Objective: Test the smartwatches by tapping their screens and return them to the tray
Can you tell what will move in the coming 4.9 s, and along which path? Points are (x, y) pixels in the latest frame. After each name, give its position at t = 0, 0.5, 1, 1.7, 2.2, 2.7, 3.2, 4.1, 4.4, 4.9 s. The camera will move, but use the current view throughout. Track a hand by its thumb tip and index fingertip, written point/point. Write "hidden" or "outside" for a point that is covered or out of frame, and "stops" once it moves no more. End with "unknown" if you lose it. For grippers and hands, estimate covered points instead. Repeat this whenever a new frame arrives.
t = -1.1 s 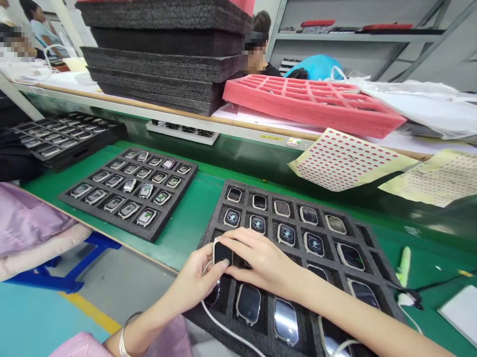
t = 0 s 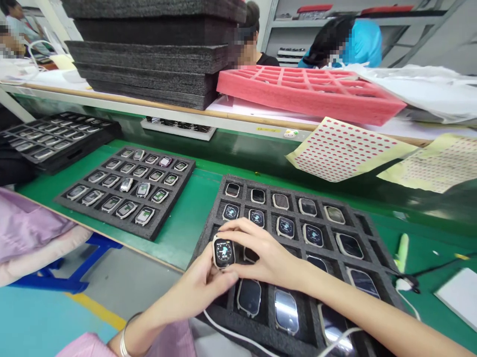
black charging puck with white cable: hidden (206, 244) (236, 256) hidden hidden hidden hidden (235, 255) (252, 262) hidden
silver smartwatch: hidden hidden hidden (238, 259) (238, 268) (238, 269) (239, 269) (254, 249) stops
silver smartwatch: hidden hidden hidden hidden hidden hidden hidden (285, 262) (285, 263) (267, 263)
left hand: (236, 269)/(233, 245) (225, 268)/(211, 240) (253, 288)/(243, 260) (250, 271)/(254, 249) (250, 277)/(257, 260) (249, 278)/(257, 259) (251, 278)/(257, 260) (251, 274)/(249, 251) (265, 288)/(262, 268) (278, 278)/(272, 263)
right hand: (227, 265)/(216, 239) (238, 263)/(241, 254) (258, 261)/(253, 255) (243, 273)/(236, 254) (246, 279)/(235, 255) (243, 283)/(235, 255) (241, 285)/(236, 257) (277, 266)/(270, 248) (287, 276)/(283, 260) (276, 278)/(265, 254)

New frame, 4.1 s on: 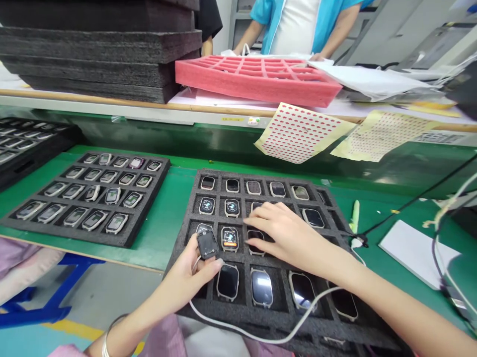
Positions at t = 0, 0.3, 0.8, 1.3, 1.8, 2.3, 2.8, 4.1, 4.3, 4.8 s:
black charging puck with white cable: (207, 243) (226, 247) hidden hidden hidden hidden (234, 250) hidden hidden hidden
silver smartwatch: (256, 241) (258, 242) (239, 245) (234, 250) (235, 252) (236, 252) (264, 243) stops
silver smartwatch: (288, 244) (288, 244) (288, 244) (288, 244) (288, 244) (288, 244) (288, 244) (257, 256) stops
left hand: (222, 258)/(222, 237) (237, 269)/(235, 250) (248, 257)/(245, 245) (248, 256)/(249, 246) (246, 258)/(249, 246) (248, 268)/(248, 248) (249, 276)/(243, 259) (279, 263)/(274, 262) (275, 264)/(275, 260) (272, 265)/(272, 259)
right hand: (249, 246)/(243, 231) (260, 253)/(256, 240) (247, 257)/(235, 237) (240, 260)/(232, 244) (234, 268)/(230, 244) (240, 265)/(233, 242) (283, 254)/(275, 238) (260, 268)/(253, 249) stops

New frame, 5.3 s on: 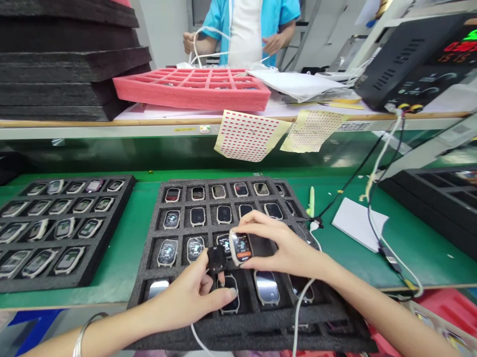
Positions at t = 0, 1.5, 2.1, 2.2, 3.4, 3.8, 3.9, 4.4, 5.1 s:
black charging puck with white cable: (216, 259) hidden (236, 237) (237, 240) (237, 248) (246, 244) (249, 248) hidden hidden
silver smartwatch: (241, 246) hidden hidden hidden (259, 247) stops
silver smartwatch: hidden (251, 246) (258, 249) (259, 258) (260, 301) (271, 250) (260, 252) (244, 250) (245, 254)
left hand: (233, 291)/(229, 265) (267, 280)/(262, 258) (258, 260)/(248, 244) (259, 266)/(249, 249) (266, 307)/(245, 244) (263, 277)/(253, 254) (265, 289)/(258, 258) (255, 260)/(254, 255) (256, 262)/(261, 256)
right hand: (244, 262)/(232, 235) (259, 259)/(246, 235) (264, 254)/(254, 240) (266, 263)/(250, 248) (278, 333)/(247, 280) (272, 267)/(265, 237) (264, 265)/(258, 238) (248, 260)/(239, 238) (246, 266)/(239, 242)

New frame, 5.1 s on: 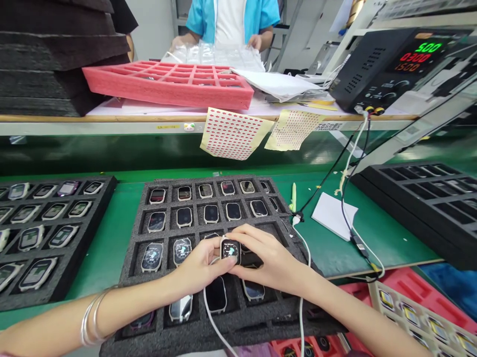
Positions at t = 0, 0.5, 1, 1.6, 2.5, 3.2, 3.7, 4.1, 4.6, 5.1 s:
silver smartwatch: (230, 251) (231, 252) (231, 253) (268, 237) stops
silver smartwatch: (286, 283) (286, 283) (286, 283) (286, 283) (255, 274) (257, 269) (255, 274) (258, 276) (259, 278) (261, 280)
left hand: (241, 258)/(246, 251) (240, 260)/(244, 250) (244, 264)/(246, 249) (251, 277)/(243, 260) (279, 306)/(267, 273) (270, 279)/(267, 267) (265, 282)/(269, 265) (267, 285)/(271, 273) (267, 286)/(271, 274) (269, 289)/(271, 276)
right hand: (232, 263)/(225, 240) (231, 267)/(225, 241) (235, 266)/(229, 242) (289, 274)/(279, 260) (265, 291)/(255, 262) (263, 281)/(254, 259) (259, 285)/(251, 261) (260, 292)/(253, 263) (259, 294)/(253, 265) (261, 295)/(255, 267)

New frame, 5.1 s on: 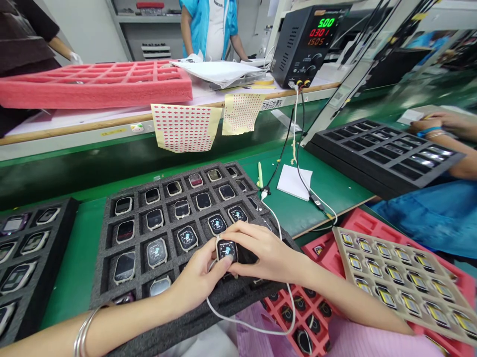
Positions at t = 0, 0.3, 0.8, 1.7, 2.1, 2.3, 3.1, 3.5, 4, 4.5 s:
black charging puck with white cable: hidden (226, 249) (200, 245) hidden hidden hidden hidden hidden (167, 264) (153, 266)
silver smartwatch: (227, 251) (256, 243) hidden hidden (253, 234) stops
silver smartwatch: (225, 261) (225, 261) (225, 261) (204, 250) (201, 255) (201, 257) (202, 259) (202, 260) (225, 256) hidden
silver smartwatch: (195, 285) (195, 285) (195, 285) (195, 285) (195, 285) (195, 285) (195, 285) (195, 285) (195, 285) (187, 273)
left hand: (234, 256)/(238, 245) (245, 276)/(240, 247) (214, 262)/(216, 240) (210, 263)/(214, 247) (207, 260)/(211, 256) (206, 262)/(210, 258) (208, 264)/(211, 260) (210, 267)/(213, 262) (181, 287)/(181, 270) (165, 289)/(166, 271)
right hand: (229, 264)/(221, 241) (256, 258)/(247, 236) (244, 262)/(235, 255) (206, 260)/(192, 245) (204, 264)/(190, 248) (201, 267)/(190, 248) (199, 273)/(193, 252) (201, 272)/(192, 251) (227, 271)/(212, 248) (190, 282)/(181, 267)

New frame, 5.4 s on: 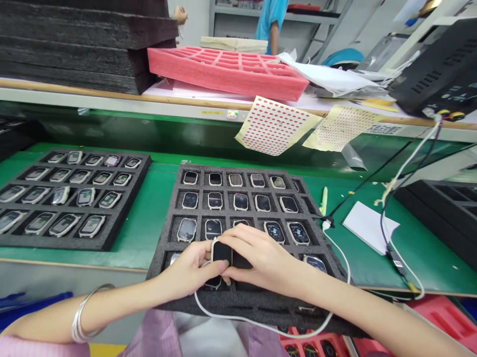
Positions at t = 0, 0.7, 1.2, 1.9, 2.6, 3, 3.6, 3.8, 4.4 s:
black charging puck with white cable: hidden hidden (222, 254) (188, 239) hidden hidden hidden hidden hidden
silver smartwatch: (221, 253) (222, 260) (241, 262) hidden hidden hidden hidden hidden hidden
silver smartwatch: (212, 283) hidden hidden (206, 272) (194, 249) (193, 254) (194, 257) stops
left hand: (234, 262)/(232, 262) (235, 267)/(234, 263) (237, 293)/(235, 254) (201, 265)/(199, 238) (204, 258)/(211, 246) (203, 261)/(208, 254) (204, 261)/(206, 260) (204, 263)/(207, 259) (204, 265)/(207, 260)
right hand: (224, 268)/(218, 247) (223, 271)/(218, 250) (243, 272)/(235, 250) (210, 277)/(205, 264) (199, 257)/(189, 245) (199, 265)/(188, 243) (196, 270)/(191, 247) (194, 270)/(191, 249) (195, 271)/(193, 250)

